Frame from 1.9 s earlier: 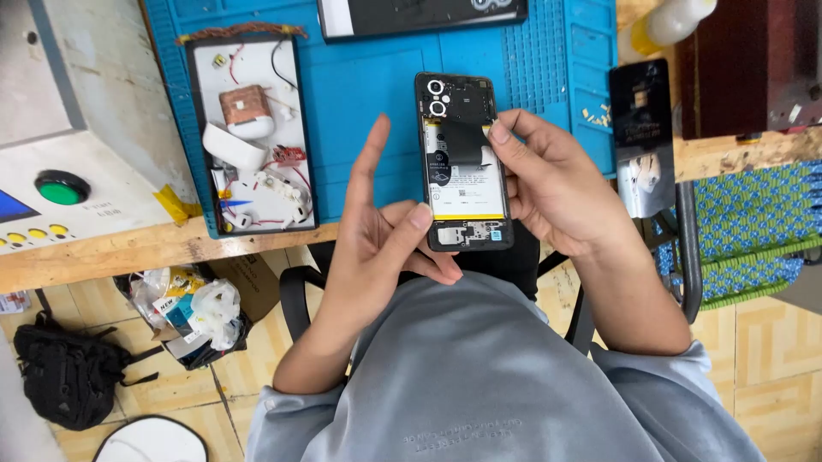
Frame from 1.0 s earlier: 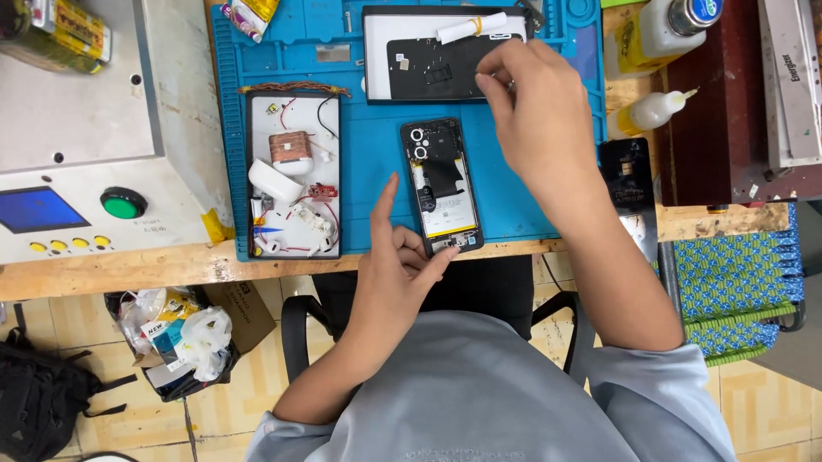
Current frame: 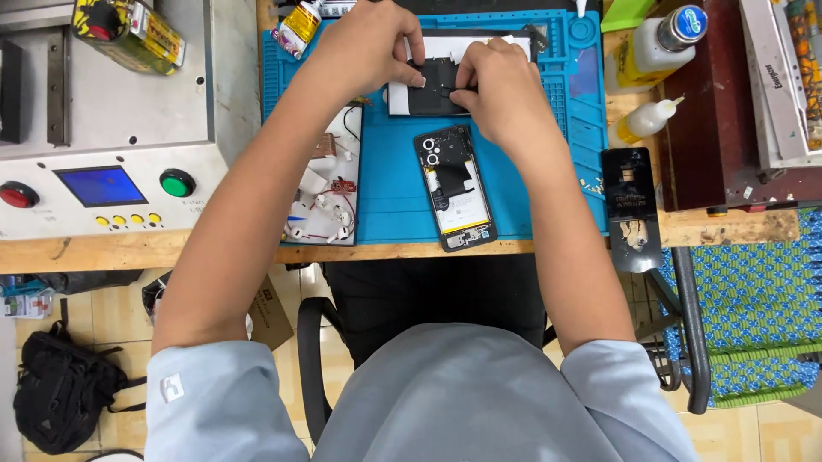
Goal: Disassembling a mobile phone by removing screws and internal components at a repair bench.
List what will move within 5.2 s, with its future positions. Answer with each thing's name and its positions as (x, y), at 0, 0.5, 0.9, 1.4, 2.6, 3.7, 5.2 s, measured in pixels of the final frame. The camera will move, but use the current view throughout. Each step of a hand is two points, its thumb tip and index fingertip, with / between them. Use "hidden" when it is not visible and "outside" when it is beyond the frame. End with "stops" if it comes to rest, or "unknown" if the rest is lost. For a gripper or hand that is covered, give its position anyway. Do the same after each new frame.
small black SIM tray: (443, 90) (461, 62) (473, 45) (457, 197) (457, 224) (459, 231) (349, 220)
left hand: (421, 82)/(416, 62) (423, 84)/(419, 76) (424, 83)/(420, 79) (440, 208)/(439, 189) (431, 224)/(433, 216) (445, 233)/(438, 228) (346, 224)/(348, 217)
right hand: (456, 96)/(465, 87) (466, 72)/(470, 67) (478, 50)/(480, 46) (478, 199)/(471, 185) (482, 226)/(478, 211) (471, 241)/(478, 227) (426, 213)/(459, 171)

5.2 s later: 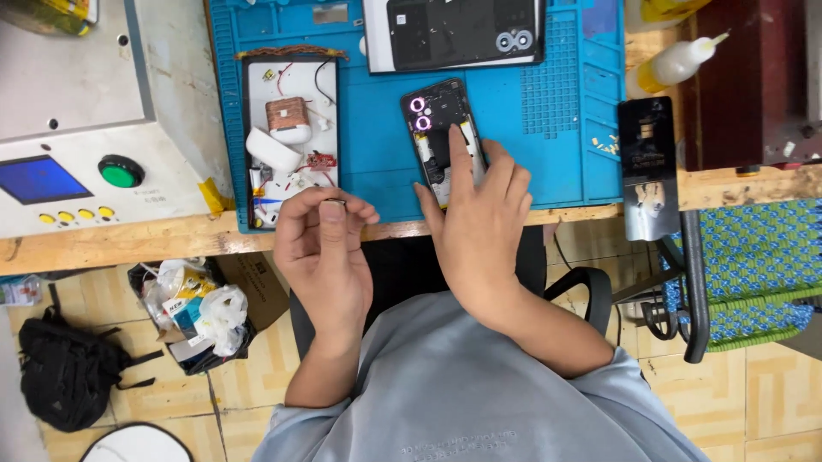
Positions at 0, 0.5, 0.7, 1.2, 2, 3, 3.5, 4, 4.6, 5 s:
black OPPO phone with its back removed: (444, 144) (543, 187) (547, 195) (544, 208) (519, 223) (515, 211) (500, 229) (500, 246) (522, 229) (543, 238)
small black SIM tray: (334, 201) (422, 182) (455, 197) (466, 199) (447, 182) (436, 224) (428, 220) hidden hidden hidden
left hand: (331, 205)/(332, 196) (435, 188)/(415, 168) (463, 197)/(446, 179) (459, 201)/(461, 193) (453, 190)/(441, 172) (429, 238)/(456, 156) (434, 226)/(447, 192) (473, 280)/(466, 205) (488, 255)/(471, 226) (482, 247)/(482, 221)
right hand: (422, 182)/(458, 132) (606, 199)/(509, 199) (586, 198)/(506, 217) (579, 212)/(499, 247) (576, 254)/(499, 217) (562, 206)/(493, 241) (548, 218)/(474, 255) (549, 220)/(483, 263) (565, 228)/(495, 225) (568, 254)/(518, 180)

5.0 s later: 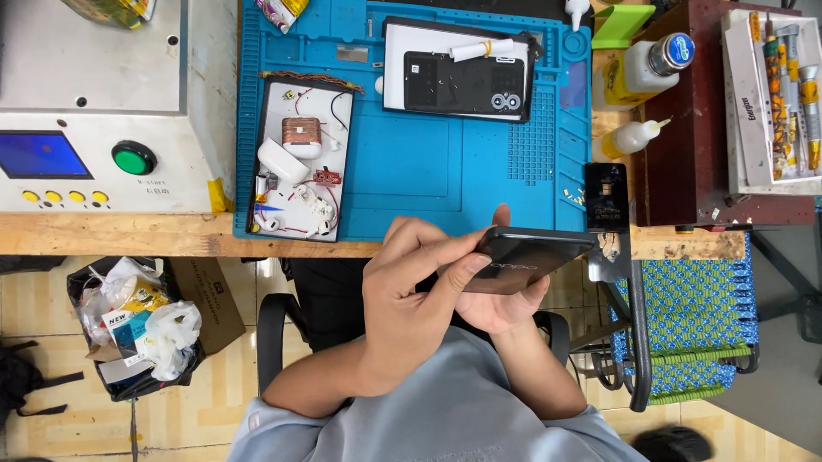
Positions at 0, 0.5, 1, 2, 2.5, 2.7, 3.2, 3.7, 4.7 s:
black OPPO phone with its back removed: (527, 257) (526, 223) (529, 219) (520, 194) (504, 191) (501, 195) (489, 195) (483, 192) (446, 187)
left hand: (479, 254)/(482, 230) (508, 257)/(504, 231) (514, 253)/(504, 230) (490, 206)/(488, 182) (502, 226)/(484, 210) (496, 225)/(475, 227) (488, 208)/(477, 193) (455, 254)/(457, 255) (456, 309)/(463, 313)
right hand: (543, 278)/(502, 210) (530, 243)/(491, 210) (534, 242)/(493, 207) (507, 240)/(575, 172) (521, 227)/(548, 179) (520, 228)/(545, 181) (512, 221)/(530, 174) (516, 186)/(501, 156) outside

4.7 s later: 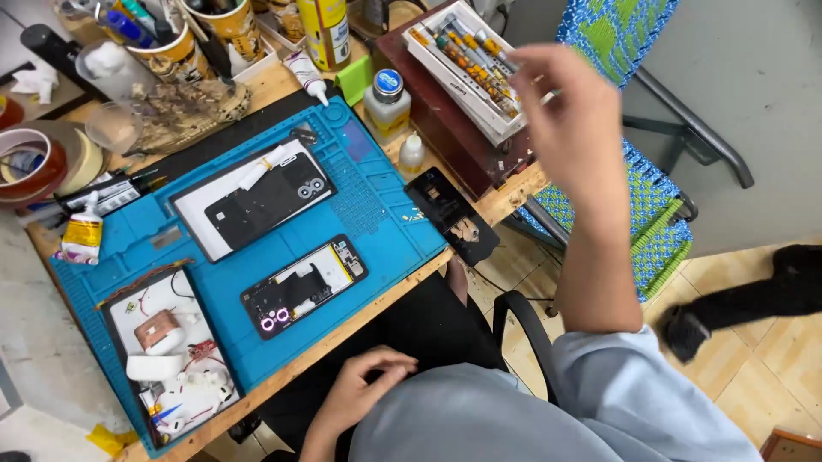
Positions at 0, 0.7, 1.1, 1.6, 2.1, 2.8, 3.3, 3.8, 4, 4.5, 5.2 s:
orange precision screwdriver with silver cap: hidden hidden hidden hidden hidden (286, 172) (286, 206) (305, 210) (314, 214) (315, 235) (252, 273)
left hand: (397, 371)/(409, 367) (340, 365)/(339, 357) (342, 362)/(340, 355) (344, 354)/(347, 353) (190, 263)/(192, 268) (214, 259)/(211, 253) (248, 286)/(221, 264) (230, 296)/(223, 289) (236, 298)/(225, 292) (238, 293)/(231, 288) (198, 269)/(177, 259)
right hand: (514, 92)/(497, 71) (542, 31)/(510, 37) (493, 71)/(484, 68) unknown

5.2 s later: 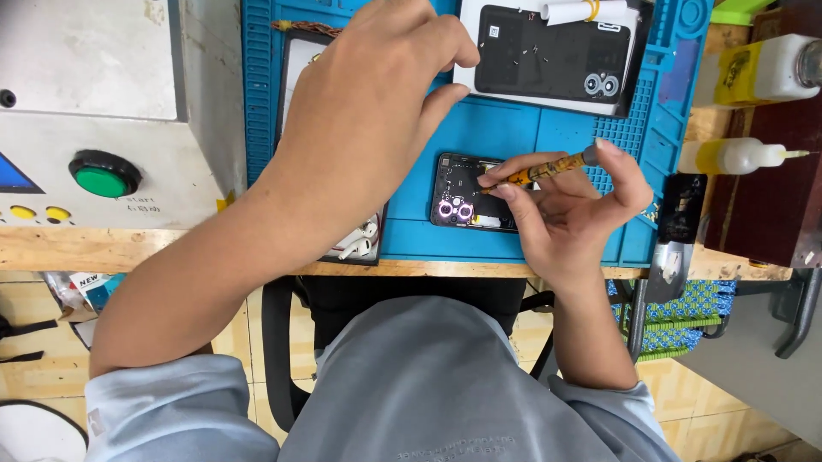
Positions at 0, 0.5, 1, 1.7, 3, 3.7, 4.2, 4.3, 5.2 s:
orange precision screwdriver with silver cap: (542, 171) (513, 191) (511, 192) (507, 185) (697, 64) (686, 65) (700, 69) (705, 72) (686, 165)
left hand: (457, 93)/(458, 64) (456, 87)/(453, 69) (461, 94)/(450, 82) (465, 106)/(458, 84) (481, 118)/(472, 99) (501, 136)/(539, 87) (491, 154)/(512, 106) (507, 160)/(539, 107) (588, 223)/(604, 213)
right hand: (507, 186)/(586, 153) (506, 203)/(539, 187) (516, 196)/(542, 192) (487, 206)/(517, 189) (637, 78)/(776, 22) (625, 82)/(758, 28) (634, 86)/(781, 32) (653, 92)/(787, 30) (651, 189)/(800, 133)

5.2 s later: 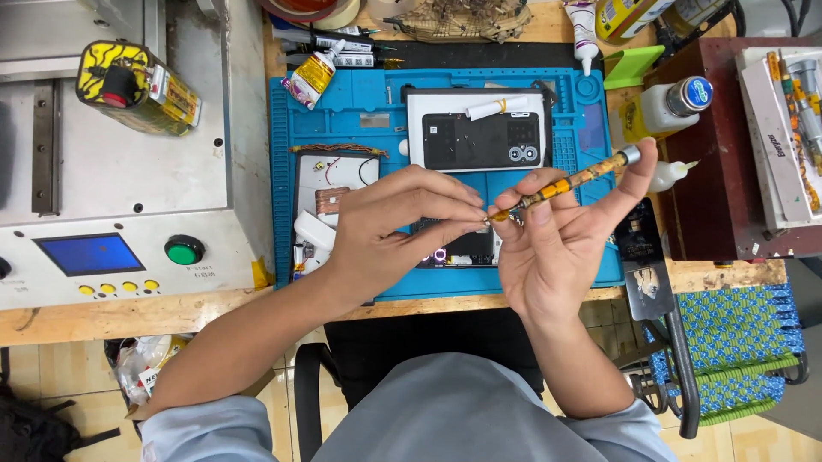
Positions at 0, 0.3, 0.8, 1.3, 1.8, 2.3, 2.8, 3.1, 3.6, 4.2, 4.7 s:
orange precision screwdriver with silver cap: (565, 185) (572, 196) (578, 207) (537, 225) (501, 194) (476, 196) (461, 205) (462, 208) (465, 205) (453, 201) (449, 207)
left hand: (477, 227)/(480, 216) (479, 224)/(473, 215) (475, 218)/(474, 209) (469, 210)/(472, 203) (418, 170)/(419, 147) (418, 168)/(419, 153) (398, 150)/(402, 137) (411, 139)/(407, 122) (421, 132)/(414, 131) (425, 125)/(422, 125) (437, 281)/(435, 279)
right hand: (536, 204)/(642, 150) (534, 204)/(668, 171) (524, 208)/(668, 202) (503, 218)/(589, 243) (479, 207)/(528, 177) (459, 212)/(494, 181) (451, 214)/(464, 193) (443, 212)/(468, 191) (453, 212)/(465, 183) (454, 213)/(450, 186) (440, 217)/(441, 184)

